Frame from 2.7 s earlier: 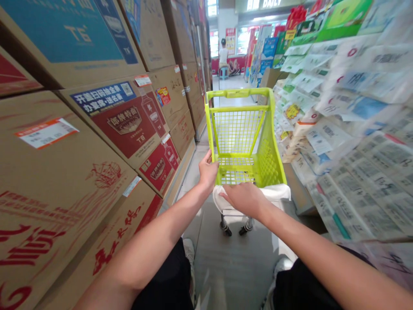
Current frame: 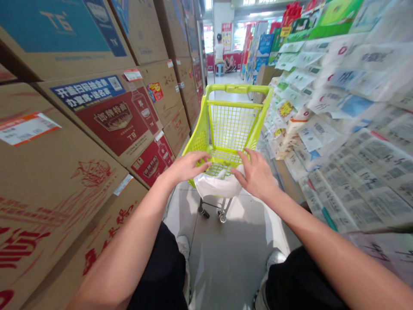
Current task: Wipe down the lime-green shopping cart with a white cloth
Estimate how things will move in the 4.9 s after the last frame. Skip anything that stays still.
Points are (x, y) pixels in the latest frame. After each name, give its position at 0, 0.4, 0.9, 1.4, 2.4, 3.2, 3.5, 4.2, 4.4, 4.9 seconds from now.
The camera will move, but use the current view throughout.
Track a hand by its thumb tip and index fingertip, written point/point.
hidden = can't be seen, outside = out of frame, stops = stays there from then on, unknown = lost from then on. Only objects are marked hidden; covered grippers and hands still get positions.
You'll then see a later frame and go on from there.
lime-green shopping cart: (226, 145) (224, 144) (224, 144) (225, 143) (241, 151) (253, 150) (254, 149) (252, 146) (249, 145) (243, 145)
white cloth: (218, 184) (231, 180) (243, 170) (232, 173) (237, 178) (220, 180) (264, 165) (236, 172) (232, 173) (224, 171)
left hand: (207, 166)/(209, 161) (221, 184)/(219, 183) (236, 189)/(228, 183) (215, 175)/(207, 178) unknown
right hand: (232, 172)/(237, 154) (245, 161)/(247, 153) (244, 142)/(244, 133) (215, 190)/(223, 181) (225, 169)/(234, 165) (208, 174)/(217, 170) (253, 153)/(263, 159) (231, 167)/(236, 163) (229, 165)/(235, 164) (221, 169)/(227, 165)

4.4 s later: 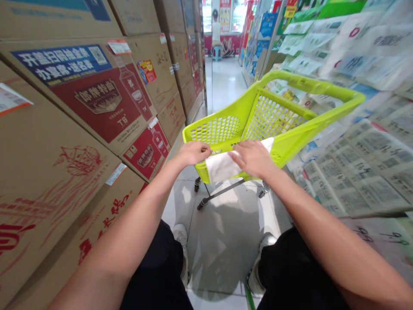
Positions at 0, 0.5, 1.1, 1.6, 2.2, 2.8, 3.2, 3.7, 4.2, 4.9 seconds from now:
lime-green shopping cart: (252, 133) (245, 133) (245, 132) (245, 132) (245, 132) (247, 133) (247, 131) (241, 131) (237, 127) (230, 124)
white cloth: (234, 162) (226, 160) (248, 154) (248, 154) (251, 153) (255, 154) (229, 161) (262, 149) (254, 158) (260, 156)
left hand: (211, 151)/(207, 157) (207, 149)/(206, 155) (203, 152)/(202, 158) (204, 156)/(199, 162) (203, 157)/(200, 161) (202, 147)/(207, 147) (199, 139)/(199, 147) (226, 161)/(229, 159) (219, 158)/(224, 154) (231, 166)/(234, 152)
right hand: (232, 153)/(237, 154) (223, 157)/(228, 154) (249, 146)/(249, 145) (249, 150)/(250, 141) (251, 147)/(253, 141) (245, 147)/(249, 146) (221, 158)/(227, 157) (255, 141)/(254, 147) (254, 164)/(252, 157) (228, 166)/(230, 167)

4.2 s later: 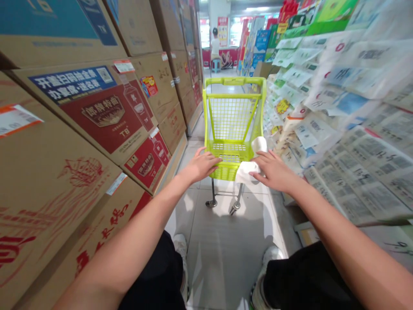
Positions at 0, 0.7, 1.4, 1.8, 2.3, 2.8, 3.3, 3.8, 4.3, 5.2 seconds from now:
lime-green shopping cart: (232, 136) (225, 133) (229, 138) (233, 137) (228, 138) (222, 141) (229, 149) (233, 149) (230, 147) (226, 144)
white cloth: (250, 165) (256, 164) (265, 172) (268, 173) (269, 173) (268, 171) (262, 172) (276, 178) (239, 165) (255, 164)
left hand: (216, 167)/(221, 162) (226, 174)/(230, 161) (231, 171)/(231, 158) (241, 172)/(238, 159) (236, 160)/(244, 145) (215, 141)/(213, 138) (226, 157)/(233, 152) (227, 148)/(218, 148) (215, 141)/(207, 146) (220, 143)/(211, 145)
right hand: (250, 172)/(248, 165) (225, 174)/(227, 175) (248, 181)/(253, 178) (250, 180)/(258, 180) (256, 167)/(262, 169) (260, 164)/(264, 168) (230, 157)/(234, 156) (253, 165)/(270, 172) (225, 153)/(238, 156) (251, 150)/(254, 155)

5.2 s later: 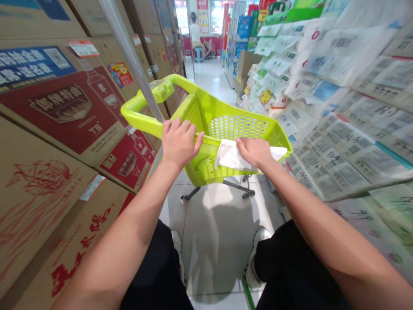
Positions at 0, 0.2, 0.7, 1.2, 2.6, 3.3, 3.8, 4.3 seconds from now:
white cloth: (242, 155) (263, 157) (224, 154) (251, 155) (256, 153) (258, 153) (252, 140) hidden
left hand: (204, 135)/(196, 138) (204, 135)/(197, 138) (209, 135)/(200, 138) (202, 130)/(196, 137) (203, 140)/(200, 138) (209, 147)/(205, 125) (232, 159)/(246, 134) (141, 133)/(158, 113)
right hand: (237, 140)/(241, 146) (261, 140)/(264, 147) (217, 136)/(220, 141) (246, 138)/(247, 143) (254, 138)/(257, 145) (255, 133)/(255, 140) (226, 142)/(223, 136) unknown

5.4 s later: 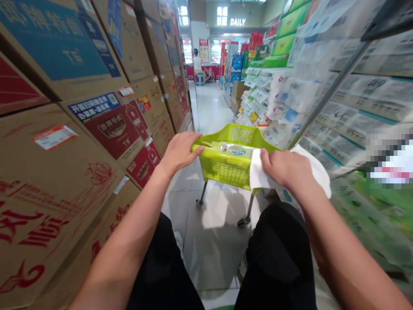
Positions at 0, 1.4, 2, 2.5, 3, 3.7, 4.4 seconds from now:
lime-green shopping cart: (237, 159) (214, 156) (215, 157) (221, 158) (217, 157) (216, 159) (224, 156)
white cloth: (290, 172) (267, 131) (234, 163) (235, 166) (246, 174) (242, 179) (248, 166)
left hand: (208, 150)/(203, 139) (199, 153)/(192, 162) (200, 154)/(194, 162) (200, 157)/(195, 165) (199, 160)/(193, 169) (199, 162)/(193, 171) (196, 156)/(194, 166)
right hand: (257, 151)/(264, 162) (269, 98)/(255, 116) (218, 148)/(226, 150) (217, 167)/(220, 149) (219, 150)/(231, 157) (210, 157)/(229, 166) (233, 168)/(236, 151)

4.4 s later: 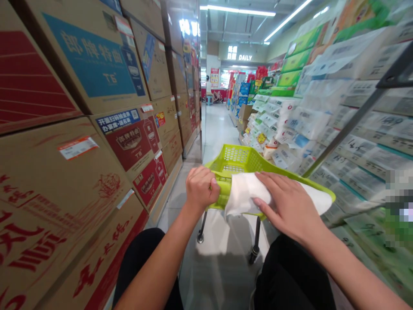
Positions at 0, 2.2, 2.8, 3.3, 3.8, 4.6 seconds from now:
lime-green shopping cart: (244, 182) (234, 177) (233, 179) (232, 179) (233, 179) (237, 179)
white cloth: (271, 195) (260, 187) (270, 194) (269, 196) (267, 193) (268, 191)
left hand: (214, 179)/(211, 189) (206, 175)/(207, 183) (208, 178)/(206, 188) (212, 179)/(207, 189) stops
right hand: (255, 196)/(255, 176) (236, 178)/(239, 173) (237, 167)/(244, 176) (236, 185)/(242, 177) (231, 162)/(238, 165) (233, 171)/(238, 174)

